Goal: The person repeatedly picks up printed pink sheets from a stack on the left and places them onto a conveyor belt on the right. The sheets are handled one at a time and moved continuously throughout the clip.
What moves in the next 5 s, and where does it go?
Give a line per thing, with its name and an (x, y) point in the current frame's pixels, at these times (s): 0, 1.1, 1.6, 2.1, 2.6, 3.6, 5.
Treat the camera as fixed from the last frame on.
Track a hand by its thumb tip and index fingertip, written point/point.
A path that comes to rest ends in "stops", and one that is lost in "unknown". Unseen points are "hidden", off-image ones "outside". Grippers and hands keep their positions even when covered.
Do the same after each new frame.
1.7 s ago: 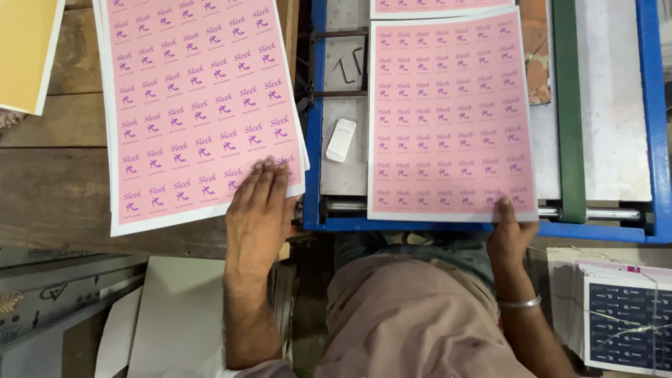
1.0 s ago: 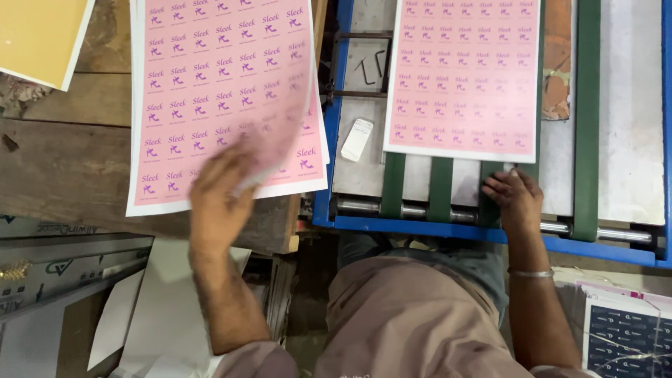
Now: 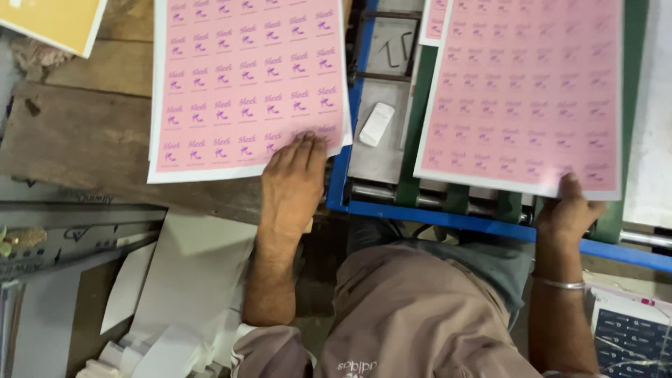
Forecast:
pink printed sheet: (528, 82) (500, 59) (531, 37) (531, 37) (531, 37) hidden hidden
pink printed sheet: (250, 73) (255, 63) (332, 87) (514, 89) (509, 122) (511, 53) hidden
pink printed sheet: hidden hidden (197, 65) (197, 65) (267, 55) (290, 78) (502, 91)
left hand: (318, 160)/(319, 143) (313, 177)/(311, 152) (399, 199)/(401, 165) (340, 151)/(333, 121) (326, 159)/(328, 143) (344, 157)/(354, 128) (300, 144)/(304, 124)
right hand: (567, 176)/(586, 162) (531, 172)/(524, 167) (437, 197)/(422, 169) (573, 179)/(587, 175) (557, 217)/(566, 210) (491, 188)/(477, 169) (554, 177)/(562, 182)

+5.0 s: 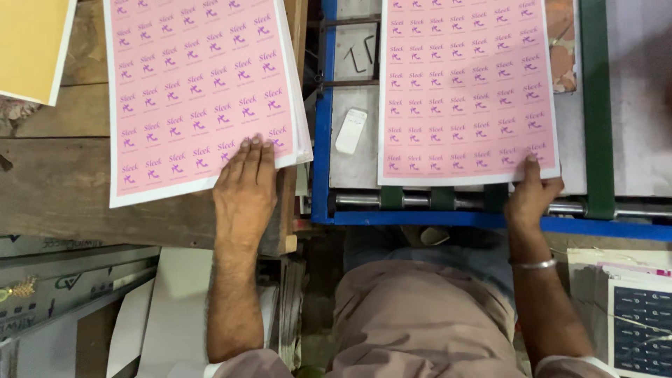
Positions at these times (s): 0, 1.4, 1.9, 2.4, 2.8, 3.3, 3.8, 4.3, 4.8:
pink printed sheet: (465, 79) hidden outside hidden hidden hidden hidden hidden hidden
pink printed sheet: (197, 82) (474, 95) (463, 109) (462, 59) (465, 33) (465, 33) (465, 33) hidden hidden
pink printed sheet: hidden (195, 78) (195, 78) (196, 86) (175, 80) (300, 100) (482, 104) (467, 76) (459, 45)
left hand: (266, 163)/(267, 143) (293, 172)/(273, 144) (265, 166)/(262, 154) (278, 183)/(268, 163) (202, 149)/(200, 131) (396, 236)/(384, 197) (278, 163)/(269, 142) (280, 176)/(271, 158) (272, 182)/(262, 155)
right hand: (535, 155)/(545, 159) (523, 174)/(539, 161) (512, 196)/(526, 186) (507, 140)/(506, 134) (489, 172)/(480, 166) (415, 178)/(414, 158) (540, 197)/(544, 189) (526, 161)/(535, 162) (513, 131)/(506, 126)

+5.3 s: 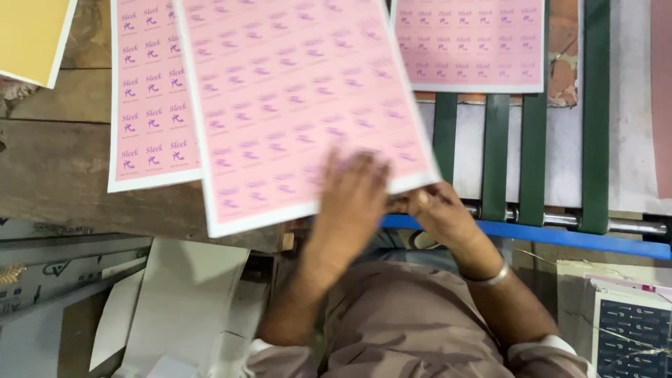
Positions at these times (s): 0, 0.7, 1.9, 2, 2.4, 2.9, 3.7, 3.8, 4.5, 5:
pink printed sheet: (299, 100) (490, 117) (490, 36) (490, 36) (490, 36) (490, 36) hidden hidden hidden hidden
pink printed sheet: (152, 94) (152, 94) (193, 70) (177, 64) (337, 98) (485, 112) (478, 42) stops
pink printed sheet: hidden hidden (278, 104) (278, 104) (278, 104) (278, 104) (200, 73) (194, 77) (459, 98) (494, 173)
left hand: (380, 187)/(386, 156) (278, 157)/(275, 137) (215, 147)/(220, 152) (194, 134)/(203, 143) (412, 231)/(403, 195) (289, 173)/(275, 149) (248, 147)/(247, 142) (229, 138)/(227, 146) (459, 292)/(450, 270) (448, 280)/(440, 268)
right hand: (420, 187)/(401, 163) (540, 207)/(549, 197) (493, 176)/(487, 165) (473, 177)/(464, 163) (439, 166)/(437, 151) (533, 205)/(539, 197) (520, 149)/(520, 142) (508, 162)/(509, 152) (529, 172)/(536, 155) (548, 223)/(558, 211)

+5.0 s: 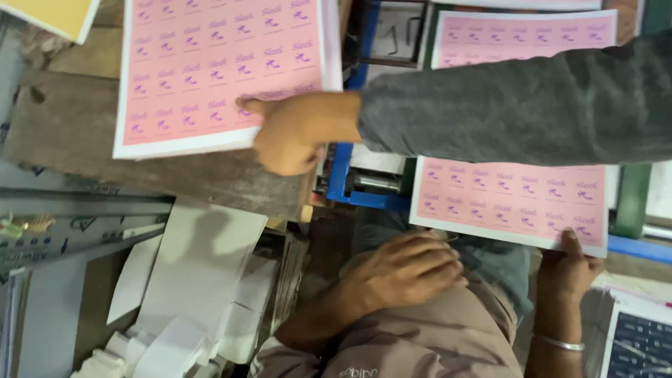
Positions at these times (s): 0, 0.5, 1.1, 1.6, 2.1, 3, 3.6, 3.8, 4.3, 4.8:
pink printed sheet: (514, 173) (509, 102) (514, 10) outside outside hidden hidden hidden hidden hidden
pink printed sheet: (220, 61) (220, 61) (229, 57) (208, 58) (454, 52) (500, 42) (501, 16) (501, 16) hidden hidden
pink printed sheet: hidden hidden hidden (303, 104) (303, 104) (238, 55) (227, 65) (270, 64) (511, 59) (496, 73)
pink printed sheet: hidden hidden hidden hidden hidden hidden (306, 140) (306, 140) (306, 140) (229, 80)
left hand: (460, 280)/(452, 268) (326, 194)/(291, 154) (305, 171)/(293, 139) (259, 151)/(259, 126) (373, 171)/(347, 122) (297, 161)/(290, 131) (254, 157)/(253, 131) (311, 165)/(308, 126) (315, 175)/(314, 129) (302, 169)/(297, 143)
right hand: (568, 229)/(579, 216) (549, 204)/(555, 200) (558, 91)/(560, 80) (500, 109)/(486, 100) (532, 101)/(544, 75) (555, 109)/(567, 114) (496, 141)/(487, 132) (439, 173)/(420, 143) (565, 135)/(583, 120) (542, 163)/(557, 168)

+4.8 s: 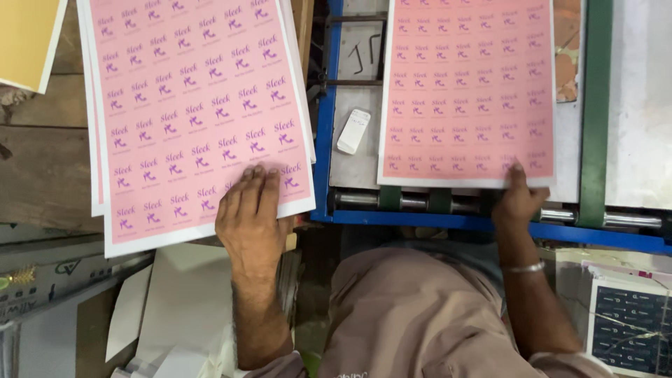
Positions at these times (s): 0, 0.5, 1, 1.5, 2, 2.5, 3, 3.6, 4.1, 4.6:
pink printed sheet: (469, 82) (474, 52) (477, 41) (477, 41) hidden hidden hidden hidden hidden hidden
pink printed sheet: (200, 113) (204, 113) (283, 116) (495, 72) (472, 90) (467, 54) (468, 39) hidden hidden hidden
pink printed sheet: hidden hidden (131, 121) (131, 121) (200, 96) (197, 98) (231, 103) (475, 70) (469, 100) (470, 55)
pink printed sheet: hidden hidden hidden hidden hidden hidden (115, 119) (115, 119) (205, 101) (203, 101)
left hand: (282, 194)/(275, 170) (278, 212)/(276, 178) (399, 228)/(383, 185) (291, 179)/(283, 157) (285, 184)/(280, 161) (285, 194)/(279, 169) (316, 198)/(312, 164) (286, 182)/(270, 145) (286, 190)/(269, 158) (277, 194)/(270, 161)
right hand: (518, 167)/(533, 171) (511, 134)/(506, 128) (410, 184)/(398, 171) (558, 151)/(577, 139) (529, 185)/(539, 171) (521, 134)/(520, 130) (425, 193)/(411, 163) (549, 145)/(551, 138) (529, 189)/(535, 178) (523, 138)/(525, 129)

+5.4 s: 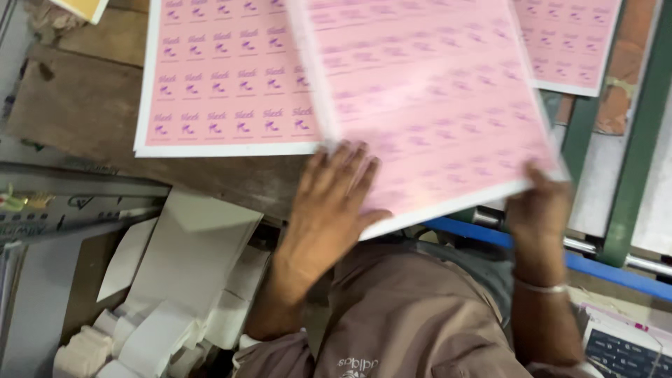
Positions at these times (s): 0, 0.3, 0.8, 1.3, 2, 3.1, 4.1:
pink printed sheet: (420, 105) (538, 102) (523, 127) (517, 72) (545, 38) hidden hidden
pink printed sheet: (226, 68) (226, 68) (226, 68) (287, 52) (364, 91) (520, 93) (548, 46)
pink printed sheet: hidden hidden hidden hidden (197, 74) (197, 74) (359, 88)
left hand: (390, 213)/(372, 159) (334, 141)/(323, 100) (363, 148)/(347, 107) (318, 166)/(325, 134) (449, 225)/(443, 164) (311, 153)/(317, 133) (430, 203)/(439, 163)
right hand: (527, 169)/(525, 158) (596, 198)/(607, 186) (567, 232)/(581, 218) (563, 155)/(567, 149) (472, 155)/(467, 137) (560, 189)/(573, 195) (448, 181)/(431, 161)

